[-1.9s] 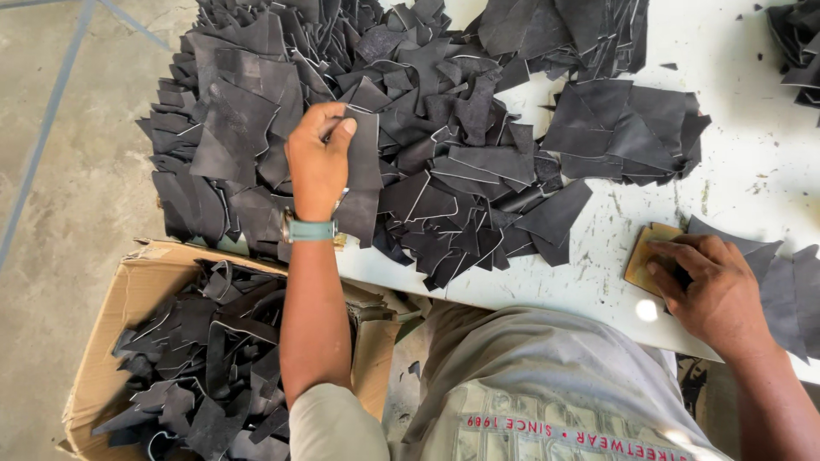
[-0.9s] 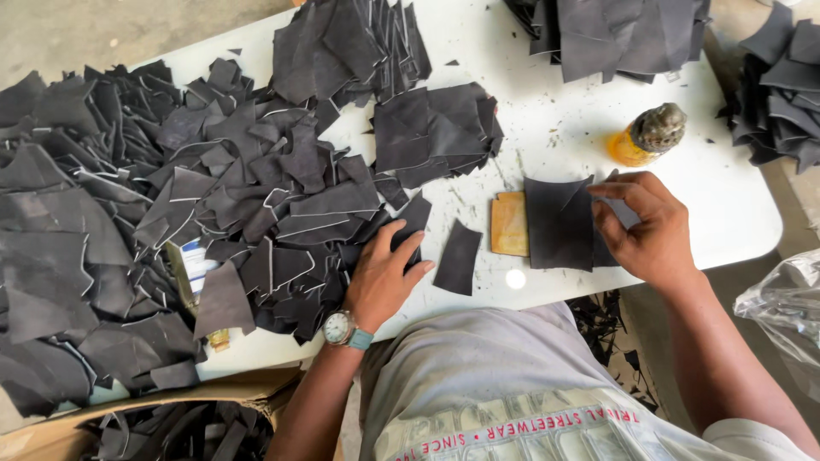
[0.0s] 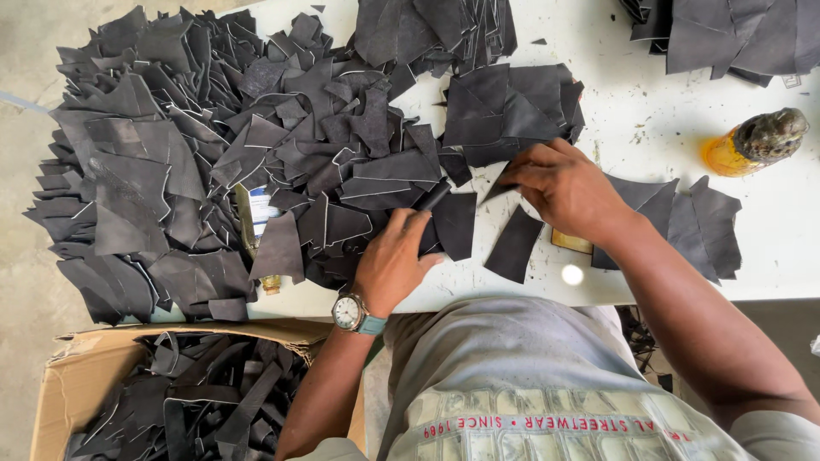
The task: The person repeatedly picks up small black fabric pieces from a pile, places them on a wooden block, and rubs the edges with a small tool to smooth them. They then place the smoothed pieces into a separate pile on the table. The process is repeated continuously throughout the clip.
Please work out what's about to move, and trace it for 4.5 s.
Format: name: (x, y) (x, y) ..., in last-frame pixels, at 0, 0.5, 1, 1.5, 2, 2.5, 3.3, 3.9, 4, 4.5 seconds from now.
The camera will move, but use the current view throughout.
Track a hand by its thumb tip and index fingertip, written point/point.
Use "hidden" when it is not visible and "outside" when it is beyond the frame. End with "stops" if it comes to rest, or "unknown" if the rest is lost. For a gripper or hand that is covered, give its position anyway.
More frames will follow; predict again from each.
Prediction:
tapered black leather scrap: (500, 187) (531, 195) (563, 203) (546, 170) hidden hidden hidden hidden hidden hidden
notched black leather scrap: (454, 224) (479, 214) (494, 206) (491, 210) (488, 216) (528, 225) (528, 225) (528, 225) (528, 225) hidden
triangular black leather scrap: hidden hidden hidden hidden hidden (415, 206) (485, 213) (502, 236) stops
curved black leather scrap: hidden hidden hidden hidden hidden (394, 214) (412, 204) (473, 204) (486, 201) (422, 207)
left hand: (439, 260)/(425, 212) (447, 236)/(452, 224) (547, 240)/(561, 230) (518, 205)/(519, 191) (409, 251)/(405, 218) (380, 226)/(377, 214) (386, 202)/(389, 204) (446, 209)/(428, 192) (456, 212)/(438, 195) (423, 254)/(404, 221)
right hand: (524, 194)/(506, 182) (574, 186)/(552, 171) (630, 171)/(617, 152) (637, 162)/(630, 146) (493, 238)/(485, 214) (435, 228)/(431, 218) (497, 191)/(494, 179) (502, 196)/(491, 158) (518, 184)/(512, 148) (524, 206)/(524, 183)

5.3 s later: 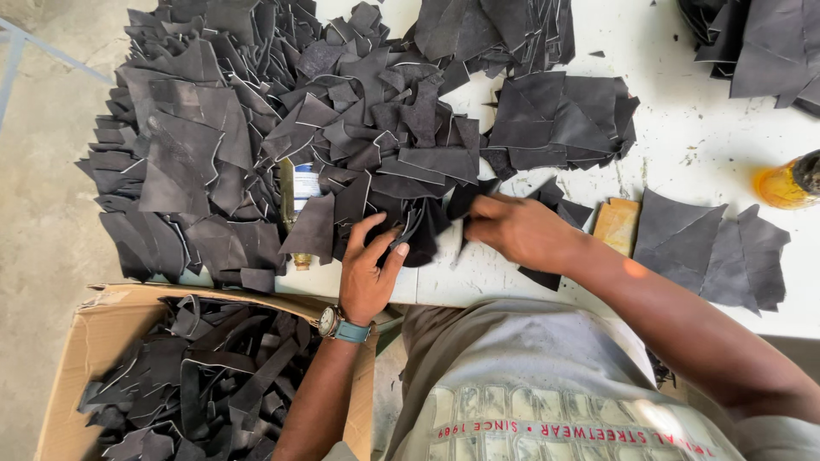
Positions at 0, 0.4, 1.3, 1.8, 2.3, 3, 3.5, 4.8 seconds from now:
narrow pointed black leather scrap: (466, 211) (489, 214) stops
dark grey angular leather scrap: hidden hidden (515, 214) (573, 222) (643, 233) (628, 228) (647, 199) (628, 209)
left hand: (403, 244)/(397, 225) (408, 226)/(400, 215) (478, 230)/(452, 190) (542, 213)/(535, 217) (608, 229)/(593, 196) (604, 233)/(593, 194) (642, 196)/(624, 178) (619, 202)/(625, 189)
right hand: (489, 240)/(477, 235) (490, 214)/(486, 177) (514, 243)/(507, 213) (570, 190)/(577, 181) (653, 206)/(664, 196) (642, 201)/(653, 193) (682, 183)/(683, 152) (765, 264)/(783, 227)

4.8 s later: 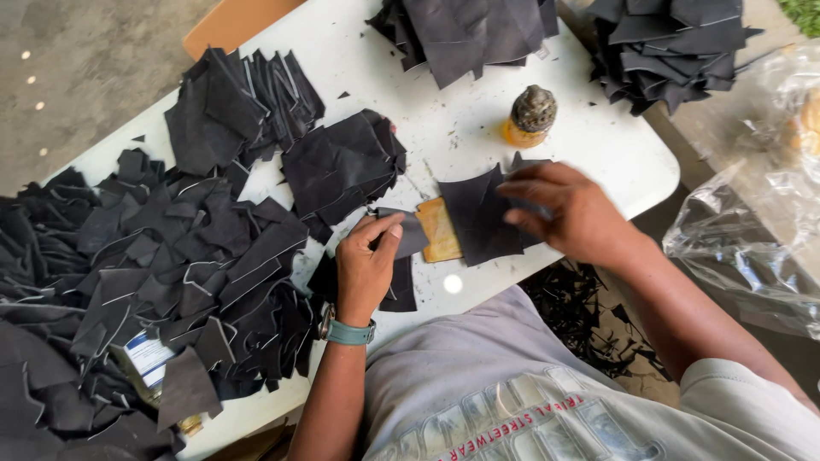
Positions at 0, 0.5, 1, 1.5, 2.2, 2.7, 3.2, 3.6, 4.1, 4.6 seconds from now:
stack of black leather panels: (342, 164) (342, 164) (342, 164) (342, 164) (342, 164) (342, 164) (341, 160) (349, 145) stops
dark grey angular leather scrap: (405, 232) (436, 246) (430, 243) (431, 243) (421, 243) (370, 272) (370, 263) stops
bunch of black leather scraps: hidden hidden hidden hidden hidden hidden (251, 303) (251, 303) (227, 300) (221, 285)
left hand: (398, 229)/(399, 214) (425, 222)/(430, 206) (427, 219)/(431, 195) (428, 224)/(423, 210) (421, 270)/(403, 240) (359, 284)/(343, 270) (139, 383)/(126, 376) (285, 395)/(234, 373) (248, 395)/(212, 389) (166, 314)/(171, 295)
right hand: (512, 220)/(504, 188) (474, 250)/(455, 224) (466, 250)/(448, 222) (453, 263)/(443, 225) (450, 269)/(438, 225) (440, 262)/(425, 214) (366, 204)/(342, 187) (311, 338)/(259, 353) (265, 271)/(215, 264) (264, 271)/(221, 243)

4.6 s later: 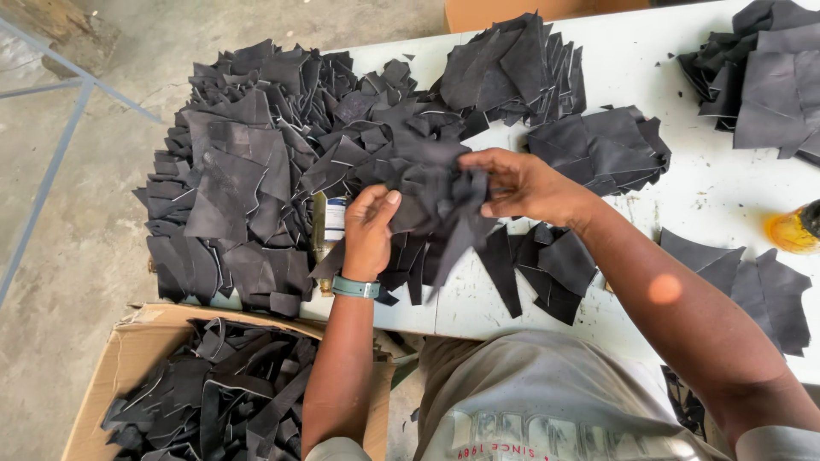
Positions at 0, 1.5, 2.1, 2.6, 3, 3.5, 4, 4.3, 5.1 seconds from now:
bunch of black leather scraps: (429, 199) (454, 192) hidden hidden hidden hidden hidden hidden hidden
grey triangular leather scrap: hidden (360, 197) (366, 208) (403, 226) (404, 216) (415, 232) (395, 233) (419, 230) (406, 208)
large jagged black leather scrap: hidden hidden (478, 159) (474, 157) (469, 158) (567, 127) (546, 170) hidden hidden
left hand: (390, 194)/(395, 182) (338, 201)/(321, 191) (341, 203)/(330, 193) (376, 216)/(367, 203) (382, 208)/(371, 191) (386, 212)/(377, 193) (388, 214)/(387, 195) (409, 207)/(410, 191) (377, 197)/(374, 179)
right hand: (487, 209)/(467, 165) (406, 235)/(402, 166) (506, 166)/(495, 146) (512, 162)/(498, 143) (505, 162)/(490, 150) (614, 128)/(582, 106) (579, 173)/(586, 124) (487, 266)/(464, 218) (570, 183)/(550, 158)

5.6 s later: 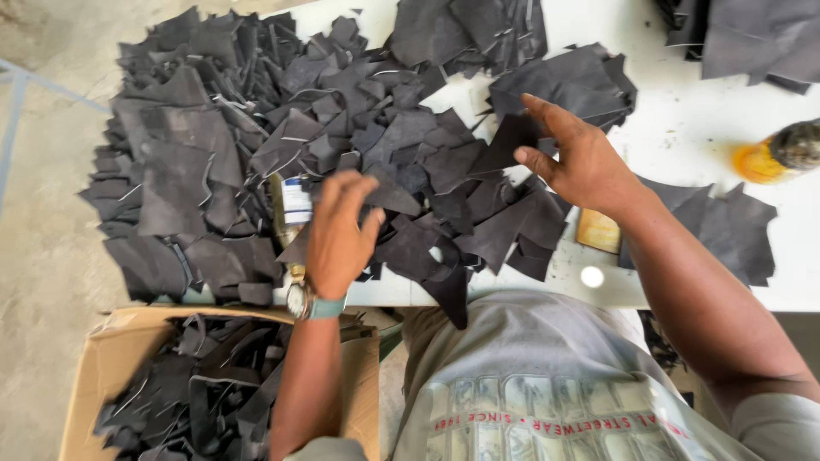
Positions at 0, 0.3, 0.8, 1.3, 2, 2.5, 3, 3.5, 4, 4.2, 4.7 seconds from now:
long black leather scrap: (413, 248) (420, 246) (562, 243) (592, 223) (476, 172) (311, 199) (454, 234) (454, 234) hidden hidden hidden
brownish four-sided leather scrap: hidden (309, 246) (309, 246) (309, 246) (309, 246) (308, 241) (306, 235) (304, 229) (535, 209) (587, 177) (580, 182)
left hand: (380, 217)/(372, 184) (415, 274)/(426, 248) (561, 224)/(578, 206) (593, 209)/(623, 183) (473, 140)/(478, 106) (276, 172)/(251, 152) (329, 201)/(317, 179) (330, 216)/(311, 209) (515, 187)/(513, 142) (560, 154)/(559, 122) (553, 162)/(551, 127)
right hand: (517, 154)/(530, 96) (622, 110)/(634, 64) (653, 246)/(647, 216) (654, 248)/(648, 217) (652, 247)/(646, 219) (648, 244)/(647, 216) (653, 241)/(650, 211) (650, 245)/(644, 217) stops

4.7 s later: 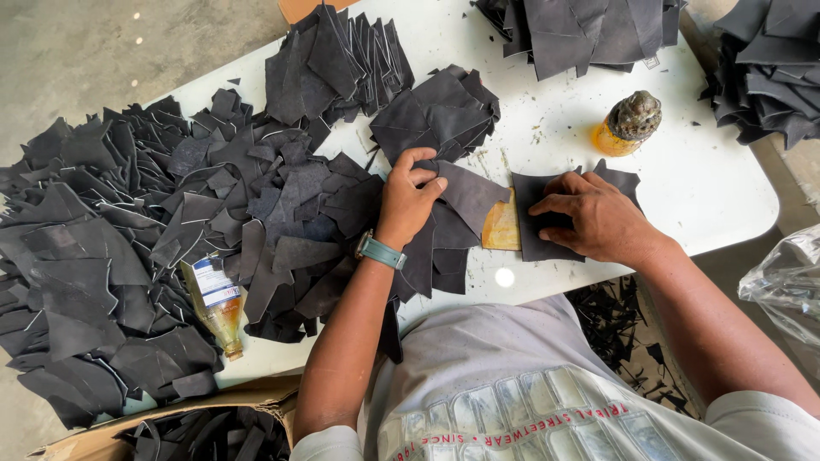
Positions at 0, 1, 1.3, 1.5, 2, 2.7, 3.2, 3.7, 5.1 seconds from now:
black leather patchwork panel: (548, 207) (548, 207) (548, 207) (548, 207) (548, 207) (548, 207) (548, 207) (555, 212) outside
brownish four-sided leather scrap: (469, 195) (497, 221) (495, 222) (497, 220) (502, 218) (438, 183) hidden hidden hidden
pointed black leather scrap: hidden hidden hidden hidden hidden (456, 230) (493, 218) (493, 219) (439, 248)
left hand: (444, 181)/(433, 151) (495, 192)/(501, 181) (498, 187)/(499, 174) (492, 203)/(489, 178) (480, 236)/(478, 217) (436, 203)/(417, 166) (493, 238)/(487, 203) (491, 238)/(479, 199) (417, 257)/(410, 232)
right hand: (542, 237)/(534, 211) (546, 237)/(537, 211) (520, 236)/(520, 194) (522, 236)/(518, 198) (523, 236)/(522, 196) (526, 235)/(523, 187) (524, 238)/(525, 187) (529, 235)/(531, 179) outside

